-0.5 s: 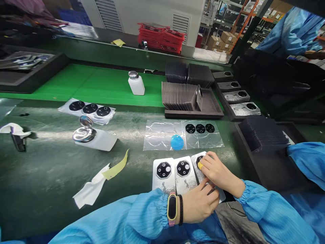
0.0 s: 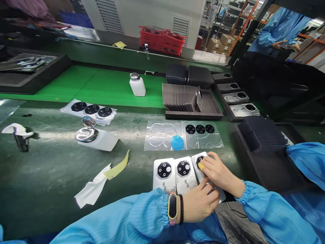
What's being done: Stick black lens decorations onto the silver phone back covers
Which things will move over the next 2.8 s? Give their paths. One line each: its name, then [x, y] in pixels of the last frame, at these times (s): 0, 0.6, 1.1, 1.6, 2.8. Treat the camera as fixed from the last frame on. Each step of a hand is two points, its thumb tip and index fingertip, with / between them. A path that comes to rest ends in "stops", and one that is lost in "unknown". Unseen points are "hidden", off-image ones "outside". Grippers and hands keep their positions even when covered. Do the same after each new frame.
small white wiping cloth: [203, 169] [208, 166] [189, 174] [189, 177] [183, 172]
left hand: [217, 203]/[218, 197] [216, 220]/[222, 195] [212, 208]/[221, 200] [215, 205]/[222, 199] [215, 206]/[222, 199]
right hand: [205, 163]/[202, 172] [205, 160]/[204, 167] [189, 168]/[187, 176] [187, 171]/[188, 179] [182, 165]/[183, 175]

